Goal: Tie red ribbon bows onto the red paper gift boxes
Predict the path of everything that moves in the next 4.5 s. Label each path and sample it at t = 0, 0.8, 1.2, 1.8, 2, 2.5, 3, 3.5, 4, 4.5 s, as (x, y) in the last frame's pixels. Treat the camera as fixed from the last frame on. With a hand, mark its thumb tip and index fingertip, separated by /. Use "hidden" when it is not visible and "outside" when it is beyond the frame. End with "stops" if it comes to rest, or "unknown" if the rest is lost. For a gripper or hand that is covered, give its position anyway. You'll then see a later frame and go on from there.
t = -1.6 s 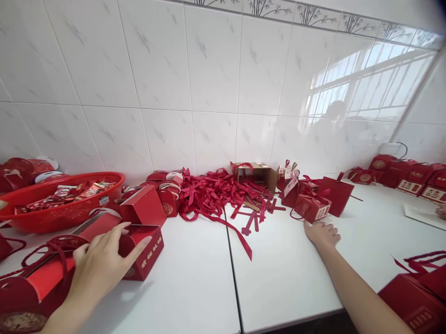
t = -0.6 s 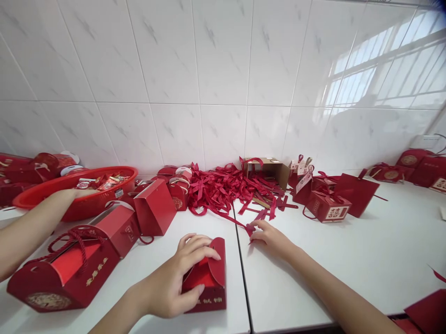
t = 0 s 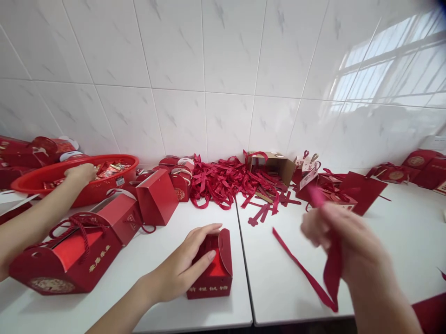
square red gift box with rounded flaps: (211, 265) (210, 269) (209, 272) (211, 268) (213, 270) (216, 275) (217, 276) (220, 270) stops
red satin ribbon: (330, 288) (262, 308) (260, 296) (264, 278) (233, 284) (239, 292) (242, 294) (231, 243) (233, 248) (227, 254)
left hand: (209, 251)/(220, 228) (218, 243)/(222, 250) (204, 238)/(206, 247) (194, 251)/(190, 256) (195, 253)/(195, 257) (202, 260)/(202, 258) (193, 245)/(192, 264) (170, 250)/(171, 252) (207, 248)/(198, 258) (202, 244)/(197, 247)
right hand: (325, 209)/(329, 238) (227, 244)/(249, 264) (217, 239)/(213, 235) (334, 235)/(314, 254) (223, 236)/(225, 255) (207, 242)/(211, 258) (202, 248)/(206, 262) (244, 238)/(246, 242) (238, 244)/(246, 252) (249, 246)/(256, 259)

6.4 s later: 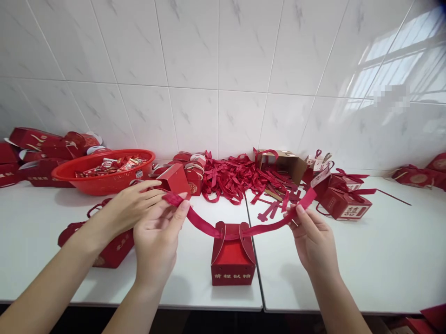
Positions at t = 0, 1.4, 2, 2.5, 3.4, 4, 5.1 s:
square red gift box with rounded flaps: (233, 256) (233, 256) (233, 256) (233, 256) (233, 256) (233, 256) (236, 268)
red satin ribbon: (238, 233) (239, 175) (234, 205) (236, 198) (238, 238) stops
left hand: (181, 197)/(181, 195) (234, 175)/(236, 190) (232, 196)/(237, 209) (230, 201)/(238, 204) (212, 237)/(210, 232) (221, 232)/(209, 225) (230, 234)/(241, 237)
right hand: (298, 208)/(295, 208) (248, 171)/(243, 169) (253, 201)/(237, 206) (257, 203)/(240, 203) (268, 231)/(260, 220) (252, 233)/(256, 225) (244, 236)/(240, 244)

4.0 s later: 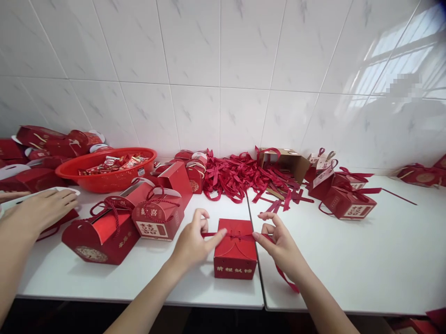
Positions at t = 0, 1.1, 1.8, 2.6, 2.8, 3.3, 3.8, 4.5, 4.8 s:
square red gift box with rounded flaps: (235, 250) (237, 266) (239, 270) (236, 264) (240, 264) (236, 259) (236, 262) (233, 264) (232, 264)
red satin ribbon: (238, 235) (240, 234) (240, 240) (235, 250) (237, 250) (235, 246) (234, 246) (227, 244) (225, 247)
left hand: (222, 230)/(210, 223) (231, 233)/(242, 236) (231, 241)/(245, 249) (211, 248)/(216, 252) (222, 249)/(219, 254) (223, 236)/(212, 242) (218, 237)/(210, 241) (219, 249)/(209, 263) (222, 250)/(208, 272)
right hand: (253, 231)/(258, 223) (245, 235)/(241, 242) (248, 248)/(249, 247) (261, 245)/(264, 248) (262, 234)/(262, 238) (267, 251)/(271, 260) (268, 255)/(275, 266) (233, 246)/(230, 245) (233, 248)/(230, 251)

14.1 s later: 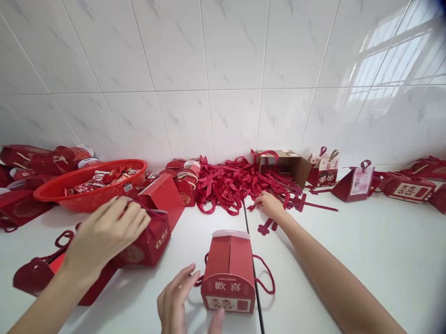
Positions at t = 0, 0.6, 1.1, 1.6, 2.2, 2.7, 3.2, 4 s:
red arched gift box with cord handles: hidden (230, 265) (211, 260) stops
red satin ribbon: (254, 205) (275, 217) (327, 244) (275, 289) (269, 297) (272, 299) (277, 301) (275, 296)

